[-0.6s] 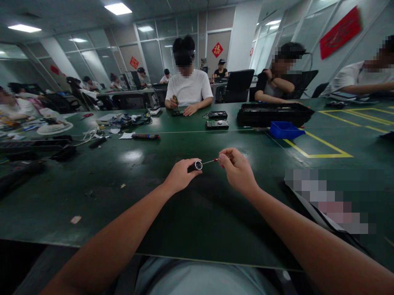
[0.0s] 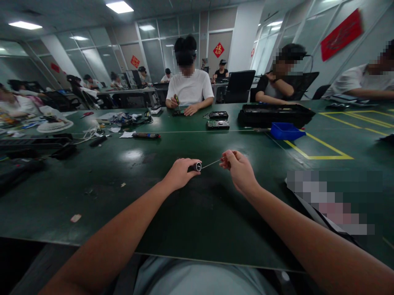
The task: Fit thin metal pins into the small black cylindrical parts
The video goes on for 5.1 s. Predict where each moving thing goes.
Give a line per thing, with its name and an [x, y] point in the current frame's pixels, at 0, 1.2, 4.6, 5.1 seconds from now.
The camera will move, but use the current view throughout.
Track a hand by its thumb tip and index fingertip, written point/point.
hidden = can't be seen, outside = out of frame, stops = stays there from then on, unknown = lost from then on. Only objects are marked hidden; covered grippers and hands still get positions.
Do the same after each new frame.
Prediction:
black cylindrical part with silver rim: [195, 167] [188, 154] [39, 174] [140, 151]
left hand: [199, 173]/[202, 164] [192, 155]/[194, 150] [44, 169]/[47, 164] [142, 147]/[145, 138]

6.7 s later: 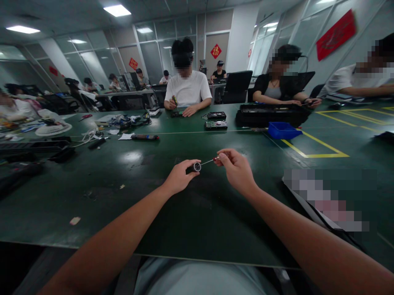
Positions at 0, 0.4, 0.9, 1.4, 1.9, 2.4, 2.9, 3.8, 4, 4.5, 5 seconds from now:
black cylindrical part with silver rim: [194, 168] [193, 168] [193, 168] [193, 167] [192, 167] [193, 166] [193, 166] [193, 169] [190, 163] [194, 164] [202, 179]
left hand: [198, 173]/[201, 161] [198, 173]/[200, 162] [197, 173]/[200, 162] [197, 173]/[199, 162] [197, 173]/[199, 162] [197, 172]/[199, 161] [196, 171]/[200, 161] [197, 174]/[199, 164] [195, 167]/[196, 159] [202, 167]/[201, 166] [207, 184]/[208, 179]
right hand: [219, 153]/[216, 155] [214, 155]/[225, 169] [212, 161]/[215, 162] [217, 156]/[212, 157] [214, 159]/[210, 157] [217, 157]/[215, 158] [222, 151]/[220, 157] [218, 156]/[217, 159] [220, 155]/[218, 158] stops

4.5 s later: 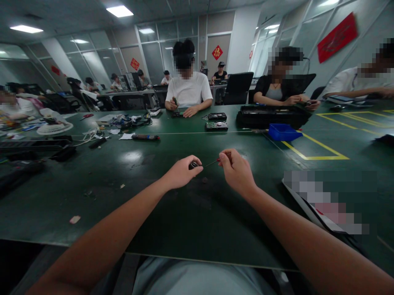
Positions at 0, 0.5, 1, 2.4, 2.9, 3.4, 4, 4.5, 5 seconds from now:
black cylindrical part with silver rim: [194, 165] [202, 179] [186, 163] hidden hidden [75, 167] [192, 162] [200, 175] [198, 168]
thin red-handled screwdriver: [217, 161] [219, 161] [218, 161] [217, 162] [217, 162] [217, 163] [217, 160] [216, 169] [217, 159]
left hand: [202, 168]/[201, 166] [206, 185]/[208, 179] [196, 166]/[196, 165] unknown
right hand: [222, 155]/[219, 157] [222, 154]/[220, 157] [221, 155]/[219, 158] [219, 156]/[218, 158] [220, 155]/[218, 158] [219, 156]/[217, 159] [220, 156]/[218, 157] [212, 159]/[218, 167] [222, 154]/[219, 155]

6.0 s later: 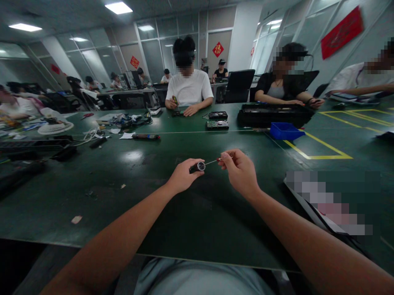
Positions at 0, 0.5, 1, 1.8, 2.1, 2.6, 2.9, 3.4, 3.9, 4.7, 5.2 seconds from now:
right hand: [222, 153]/[221, 158] [218, 155]/[220, 160] [219, 156]/[216, 161] [226, 150]/[221, 155] [227, 150]/[224, 155] [222, 152]/[219, 157] [215, 158]/[224, 168] [215, 161]/[213, 162] [219, 158]/[214, 160] [225, 151]/[221, 156] [221, 153]/[218, 157]

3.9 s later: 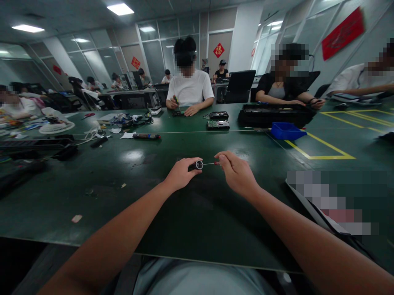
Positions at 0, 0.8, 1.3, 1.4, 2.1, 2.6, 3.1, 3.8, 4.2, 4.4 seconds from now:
right hand: [221, 157]/[215, 159] [226, 150]/[223, 155] [222, 152]/[219, 156] [217, 155]/[219, 163] [217, 164]/[213, 163] [220, 159]/[215, 153] [218, 158]/[215, 154] [220, 154]/[214, 159] [221, 155]/[215, 155] [221, 154]/[219, 155]

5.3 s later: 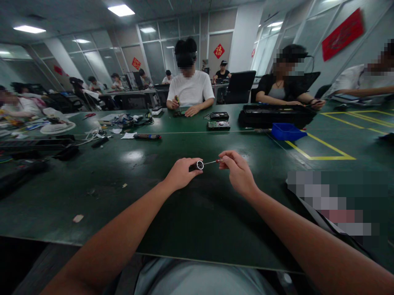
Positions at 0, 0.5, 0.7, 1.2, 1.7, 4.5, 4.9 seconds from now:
black cylindrical part with silver rim: [196, 166] [196, 163] [197, 165] [192, 157] [204, 174] [47, 180] [104, 156]
thin red-handled screwdriver: [217, 161] [218, 159] [221, 161] [226, 154] [228, 153] [224, 156] [222, 157]
left hand: [202, 171]/[203, 161] [201, 169]/[202, 159] [201, 170]/[205, 161] [198, 162]/[198, 155] [213, 179]/[213, 175] [50, 178]/[49, 170] [108, 155]/[110, 145]
right hand: [224, 155]/[219, 157] [224, 152]/[220, 155] [228, 152]/[224, 157] [235, 147]/[230, 151] [239, 145]/[233, 149] [232, 148]/[227, 152] [229, 149]/[225, 153]

